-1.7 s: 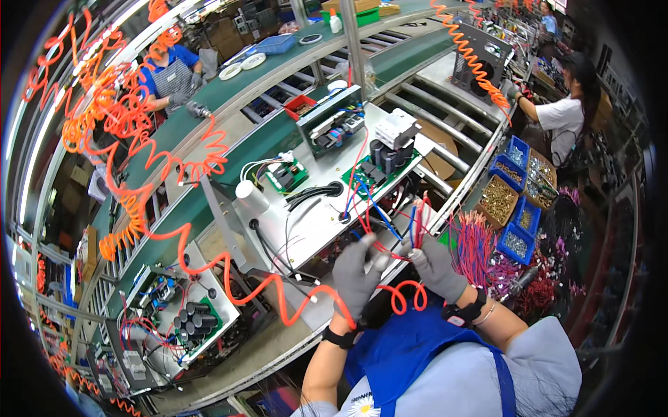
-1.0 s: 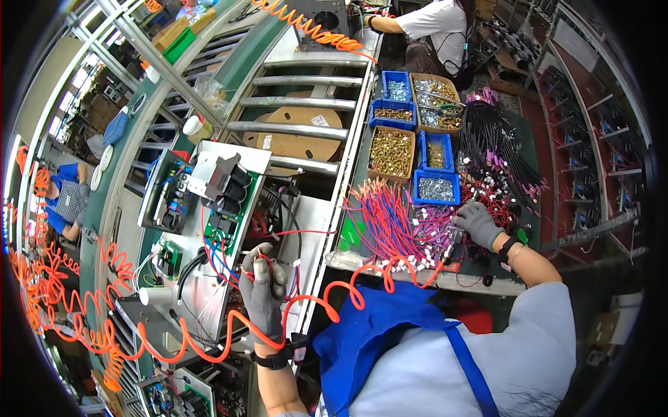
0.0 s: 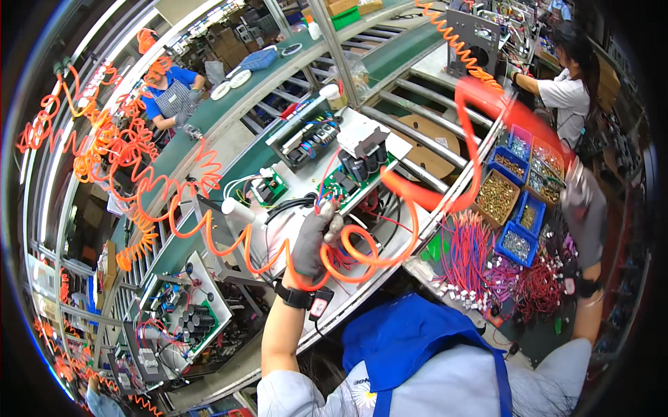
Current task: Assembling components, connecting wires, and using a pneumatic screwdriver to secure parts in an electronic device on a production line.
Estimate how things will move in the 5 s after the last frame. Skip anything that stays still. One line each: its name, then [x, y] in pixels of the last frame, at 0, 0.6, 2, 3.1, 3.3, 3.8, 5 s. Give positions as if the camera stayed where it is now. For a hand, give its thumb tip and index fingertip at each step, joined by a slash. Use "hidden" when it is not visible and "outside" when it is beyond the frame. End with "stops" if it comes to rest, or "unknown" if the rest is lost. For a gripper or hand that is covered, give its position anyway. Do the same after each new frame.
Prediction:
gray pneumatic screwdriver: [576, 194] [357, 27] [335, 58] stops
bunch of red and blue wires: [336, 235] [335, 190] [349, 174] [341, 180] stops
orange coiled air hose: [360, 250] [188, 119] [204, 127] [214, 121] [214, 122] [209, 126] [211, 133]
left hand: [329, 204]/[339, 216] [349, 167]/[344, 172] [367, 160]/[346, 144] [331, 162]/[336, 155] [331, 163]/[335, 158] [341, 163]/[343, 163] [342, 161]/[349, 167]
right hand: [570, 188]/[575, 171] [338, 27]/[330, 38] [312, 82]/[314, 76] [312, 75]/[311, 67] [313, 77]/[312, 69] stops

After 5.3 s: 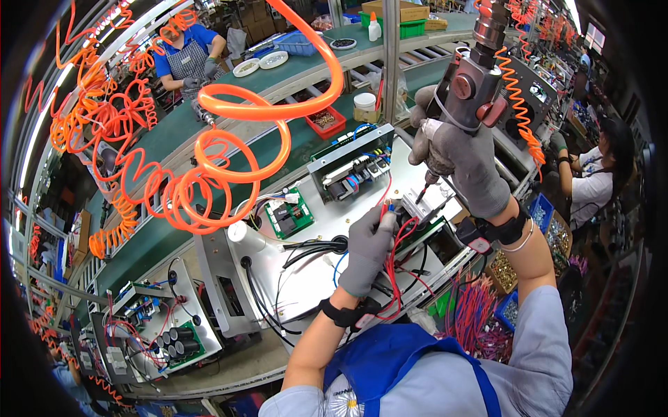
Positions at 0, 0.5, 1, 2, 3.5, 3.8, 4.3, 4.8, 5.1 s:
gray pneumatic screwdriver: [461, 111] [461, 109] [454, 111] [454, 109] [456, 115] [454, 116] [450, 111] [444, 99] [444, 102]
bunch of red and blue wires: [395, 245] [391, 248] [388, 251] [388, 250] [400, 252] [400, 252] [408, 252] [422, 251] [427, 249]
orange coiled air hose: [240, 146] [243, 150] [237, 154] [234, 157] [220, 161] [218, 165] [218, 164] [225, 151] [230, 147]
left hand: [392, 215]/[397, 214] [398, 221]/[395, 218] [401, 221]/[397, 220] [405, 216]/[404, 199] [379, 220]/[374, 194] [365, 213]/[374, 208] [403, 222]/[399, 214] [415, 221]/[403, 200] [414, 216]/[400, 196]
right hand: [427, 123]/[423, 100] [429, 127]/[418, 99] [417, 129]/[409, 102] [422, 130]/[408, 109] [414, 144]/[403, 111] [412, 143]/[403, 111] [408, 139]/[402, 112] [419, 130]/[399, 105] [413, 135]/[403, 112]

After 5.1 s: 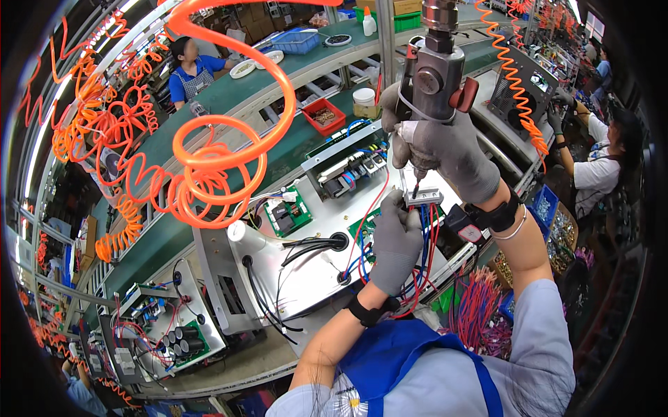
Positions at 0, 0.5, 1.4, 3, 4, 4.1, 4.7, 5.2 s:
gray pneumatic screwdriver: [431, 94] [431, 110] [419, 111] [463, 322] hidden hidden hidden hidden
white circuit breaker: [423, 192] [423, 192] [423, 192] [423, 192] [423, 192] [423, 192] [423, 192] [332, 201]
metal device chassis with circuit boards: [318, 234] [318, 234] [318, 234] [318, 234] [311, 234] [312, 236] [315, 259] [296, 278]
bunch of red and blue wires: [426, 245] [426, 245] [424, 245] [373, 261] stops
orange coiled air hose: [219, 151] [211, 173] [200, 187] [293, 203] [234, 220] stops
left hand: [412, 212]/[397, 192] [413, 212]/[397, 195] [415, 212]/[405, 199] [234, 375]/[221, 366] [214, 203]/[211, 206] [213, 205]/[210, 210] [234, 300]/[230, 313] [236, 292]/[240, 278]
right hand: [399, 129]/[390, 107] [395, 151]/[386, 127] [383, 151]/[370, 126] [457, 317]/[465, 300] [390, 200]/[404, 186] [390, 198]/[403, 185] [389, 156]/[384, 139] [329, 208]/[324, 184]

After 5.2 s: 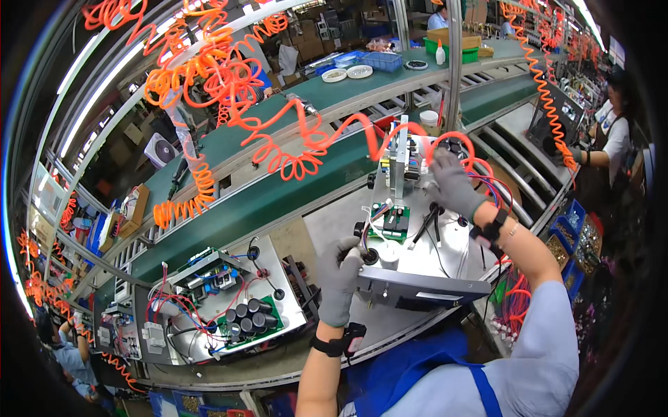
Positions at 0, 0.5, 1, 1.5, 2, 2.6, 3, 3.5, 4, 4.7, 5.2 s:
white circuit breaker: [432, 185] [455, 184] [444, 239] [456, 238] [419, 261] [435, 299] [435, 298] [441, 301] stops
metal device chassis with circuit boards: [417, 235] [419, 243] [454, 273] [454, 273] [454, 273] [427, 246] [420, 240] [411, 246] stops
bunch of red and blue wires: [485, 193] [485, 193] [485, 193] [421, 210] [424, 222] stops
left hand: [352, 251]/[355, 240] [355, 248]/[360, 234] [454, 215]/[453, 181] [418, 197]/[421, 193] [407, 266]/[398, 240] [407, 267]/[391, 260] [408, 264]/[393, 261] [358, 357]/[332, 335] outside/[226, 416] [219, 412]/[220, 411] [197, 413]/[196, 409]
right hand: [430, 189]/[427, 170] [472, 190]/[463, 159] [506, 208]/[435, 153] [460, 233]/[447, 196] [419, 256]/[404, 250] [441, 266]/[426, 276] [421, 273]/[407, 275] [451, 262]/[439, 251] [372, 345]/[365, 318] [295, 396]/[290, 385] [340, 388]/[335, 380]

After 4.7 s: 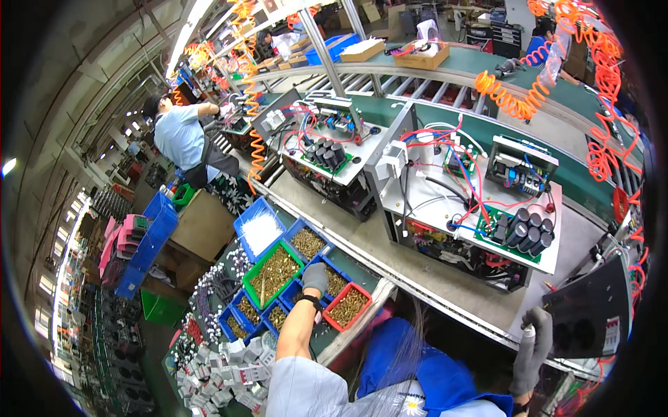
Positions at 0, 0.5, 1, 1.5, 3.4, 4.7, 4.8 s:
orange coiled air hose: [621, 177] [621, 177] [621, 177] hidden hidden [589, 316] [592, 310]
left hand: [323, 272]/[324, 271] [321, 259]/[324, 256] [527, 347]/[521, 349] [553, 372]/[543, 377] unknown
right hand: [533, 329]/[532, 316] [538, 349]/[536, 339] [566, 402]/[562, 396] unknown

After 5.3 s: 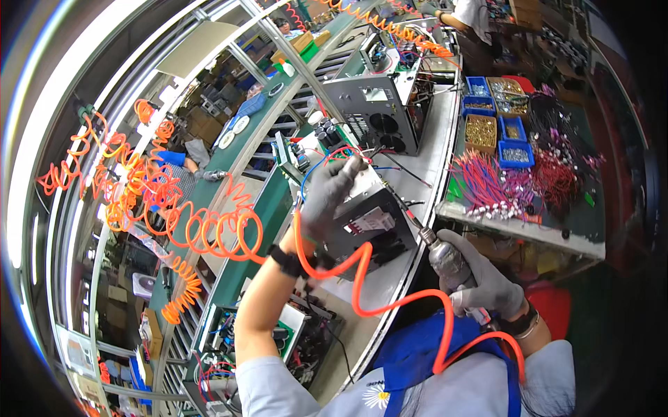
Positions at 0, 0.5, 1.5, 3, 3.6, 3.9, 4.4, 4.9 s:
gray pneumatic screwdriver: [449, 265] [401, 299] [392, 293] [402, 325] [397, 325] [398, 321] stops
metal device chassis with circuit boards: [344, 203] [346, 215] [345, 216] [330, 222] stops
orange coiled air hose: [313, 266] [299, 283] [301, 279] [288, 317] stops
small brass screw: [386, 187] [362, 237] hidden hidden hidden hidden hidden hidden
left hand: [360, 162]/[369, 175] [353, 206]/[341, 220] [358, 207]/[343, 221] [356, 227]/[360, 242] [354, 236]/[353, 245] [352, 235]/[353, 242] [347, 224]/[359, 232] [353, 230]/[355, 240]
right hand: [456, 302]/[441, 239] [392, 322]/[400, 279] [383, 310]/[389, 272] [396, 356]/[401, 299] [392, 355]/[394, 300] [391, 354]/[397, 293] stops

